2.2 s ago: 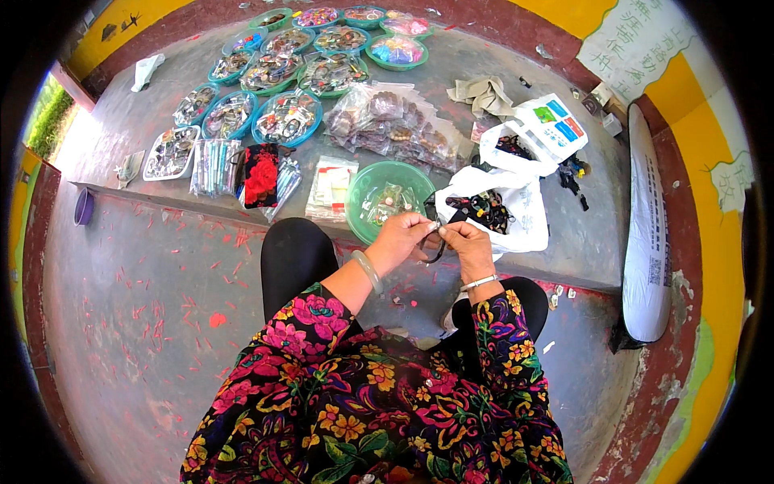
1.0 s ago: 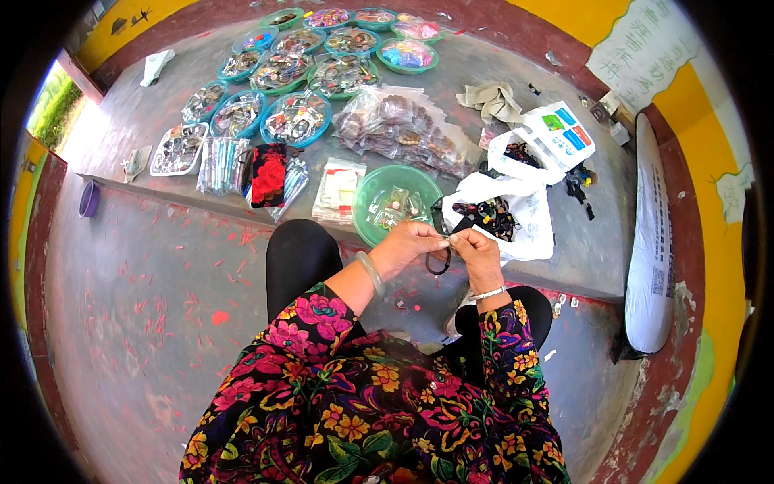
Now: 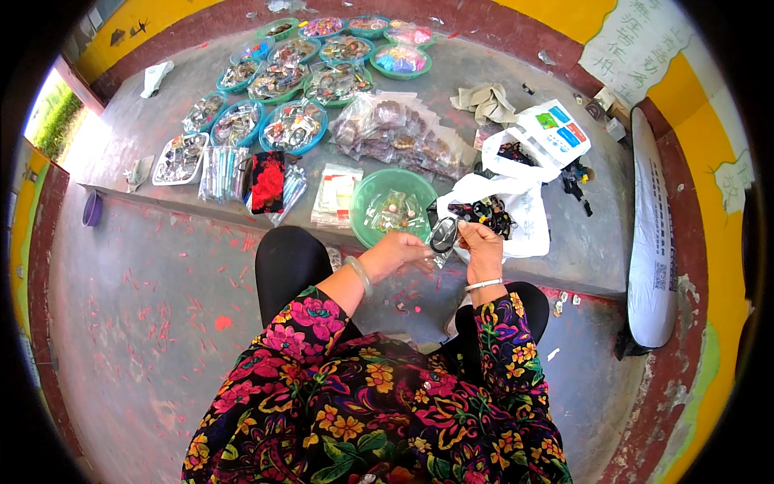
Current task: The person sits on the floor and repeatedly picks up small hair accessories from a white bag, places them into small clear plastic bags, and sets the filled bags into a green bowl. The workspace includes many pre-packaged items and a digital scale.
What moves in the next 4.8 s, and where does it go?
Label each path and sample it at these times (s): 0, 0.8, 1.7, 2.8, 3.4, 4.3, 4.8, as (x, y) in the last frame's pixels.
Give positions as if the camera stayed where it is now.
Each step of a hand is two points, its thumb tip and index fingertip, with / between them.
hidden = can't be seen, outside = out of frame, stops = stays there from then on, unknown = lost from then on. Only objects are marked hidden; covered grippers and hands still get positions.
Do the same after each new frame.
clear packet with black hair tie: (443, 237) (391, 212) (380, 211) stops
small clear bag with red strip: hidden hidden hidden (426, 233) (424, 248) (423, 252) (419, 253)
small clear bag with red strip: hidden hidden (337, 200) (425, 238) (422, 253) stops
left hand: (429, 252)/(430, 257) (386, 223)/(388, 227) (346, 221)/(344, 228) (414, 259)/(406, 262) (424, 237)/(427, 237) (424, 240)/(430, 238) (419, 241)/(425, 242)
right hand: (462, 224)/(459, 228) (462, 220)/(451, 225) (447, 233)/(438, 239) (451, 227)/(446, 230) (438, 239)/(440, 247) (436, 235)/(436, 239) (440, 239)/(445, 239)

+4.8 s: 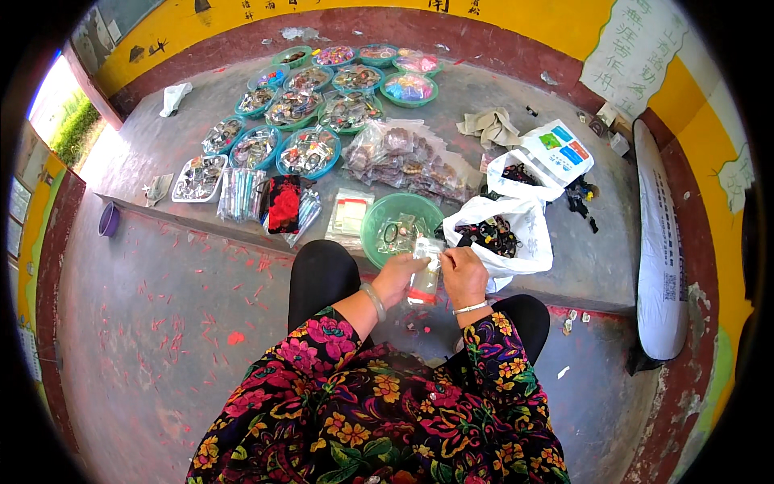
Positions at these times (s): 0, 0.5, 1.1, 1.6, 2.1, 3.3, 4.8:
small clear bag with red strip: (426, 270) (432, 269) (437, 263) (465, 251) (454, 258) (441, 257) (430, 249)
small clear bag with red strip: (424, 273) (429, 274) (430, 273) (426, 266) (368, 241) (355, 212) (355, 212)
left hand: (426, 259)/(432, 260) (436, 279)/(442, 256) (436, 281)/(444, 266) (431, 275)/(438, 261) (373, 245)/(374, 236) (428, 263)/(439, 245) (425, 254)/(428, 255)
right hand: (445, 256)/(450, 257) (442, 256)/(445, 254) (455, 251)/(456, 249) (484, 236)/(484, 238) (475, 241)/(474, 244) (457, 249)/(458, 253) (439, 260)/(441, 262)

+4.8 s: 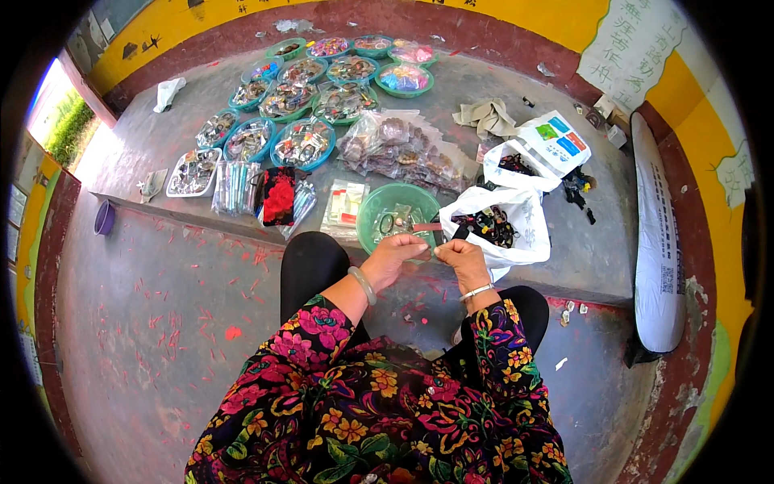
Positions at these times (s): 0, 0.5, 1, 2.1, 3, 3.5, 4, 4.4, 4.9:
small clear bag with red strip: (427, 240) (426, 238) (419, 249) (412, 261) (418, 268) (426, 272) (427, 259) stops
left hand: (422, 245)/(425, 245) (420, 243)/(424, 239) (413, 238)/(419, 240) (417, 261)/(410, 261) (418, 264)/(417, 264) (425, 266)/(425, 264) (430, 262)/(434, 256) (423, 263)/(425, 265) (427, 268)/(429, 266)
right hand: (436, 250)/(438, 252) (435, 252)/(443, 254) (429, 260)/(440, 258) (423, 272)/(415, 254) (426, 279)/(425, 270) (423, 281)/(432, 279) (436, 256)/(435, 266) (439, 260)/(441, 259) (433, 266)/(435, 263)

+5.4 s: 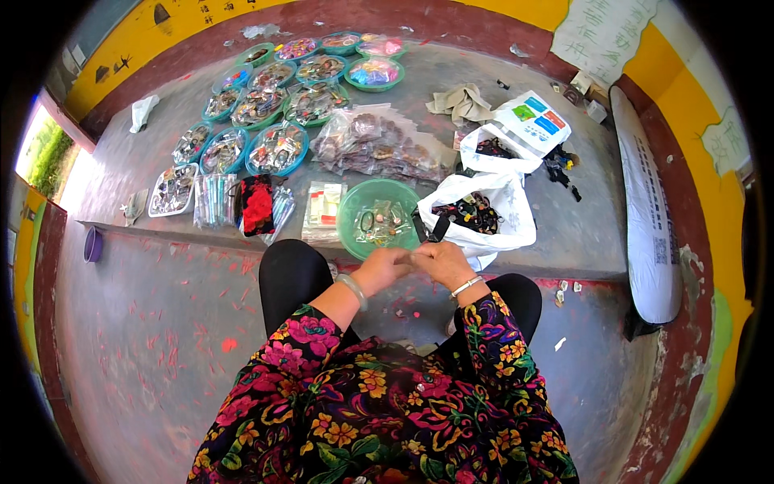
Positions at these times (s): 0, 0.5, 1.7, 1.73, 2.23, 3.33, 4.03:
black hair tie with yellow bead: hidden hidden hidden hidden hidden (482, 201) (436, 218)
left hand: (410, 269)/(414, 262) (410, 271)/(416, 263) (401, 247)/(408, 244) (401, 247)/(408, 245) (405, 252)/(412, 250) (411, 253)/(417, 252) (403, 243)/(410, 243)
right hand: (415, 256)/(418, 259) (413, 261)/(414, 262) (409, 259)/(405, 240) (409, 260)/(404, 241) (481, 215)/(479, 212) (486, 198)/(482, 197) (440, 215)/(446, 216)

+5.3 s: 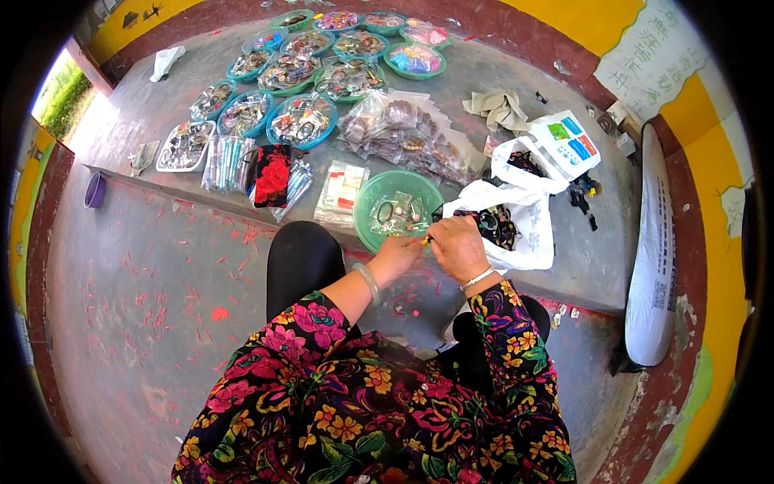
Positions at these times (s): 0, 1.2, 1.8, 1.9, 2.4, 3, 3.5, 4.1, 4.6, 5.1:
left hand: (419, 244)/(426, 248) (420, 238)/(431, 241) (420, 238)/(432, 240) (421, 239)/(433, 240) (422, 237)/(435, 240) (422, 238)/(435, 237) (423, 236)/(435, 237) (426, 235)/(436, 233) (425, 236)/(434, 233) (414, 225)/(426, 221)
right hand: (436, 240)/(435, 235) (435, 254)/(426, 241) (434, 248)/(432, 239) (435, 247)/(433, 239) (434, 252)/(426, 245) (435, 257)/(424, 243) (432, 260)/(424, 247) (427, 264)/(422, 248) (428, 268)/(423, 256) (436, 247)/(437, 231)

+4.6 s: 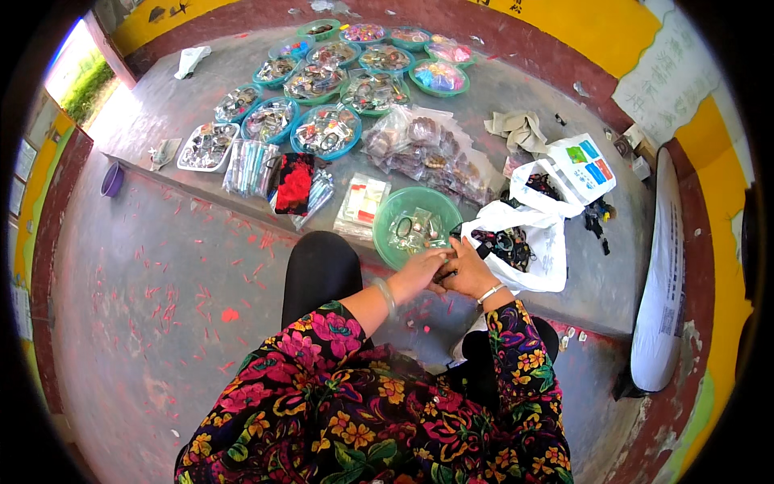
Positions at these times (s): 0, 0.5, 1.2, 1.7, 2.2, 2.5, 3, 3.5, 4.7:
small clear bag with red strip: (440, 271) (438, 260) (436, 264) (435, 257) (442, 253) (443, 251) (443, 249) (443, 254) (436, 263)
black hair tie with yellow bead: (444, 272) (441, 257) (437, 263) (434, 260) (443, 255) (444, 254) (443, 253) (443, 257) (435, 267)
left hand: (442, 254)/(451, 251) (432, 243)/(444, 239) (437, 248)/(448, 247) (428, 239)/(442, 236) (439, 247)/(449, 238) (438, 248)/(447, 243) (434, 246)/(442, 245) (435, 243)/(445, 239) (438, 253)/(445, 249)
right hand: (443, 285)/(439, 273) (452, 265)/(454, 249) (440, 272)/(438, 261) (449, 255)/(452, 236) (453, 250)/(453, 250) (454, 247)/(454, 247) (453, 245)/(451, 248) (451, 247)/(447, 249) (445, 252)/(445, 248)

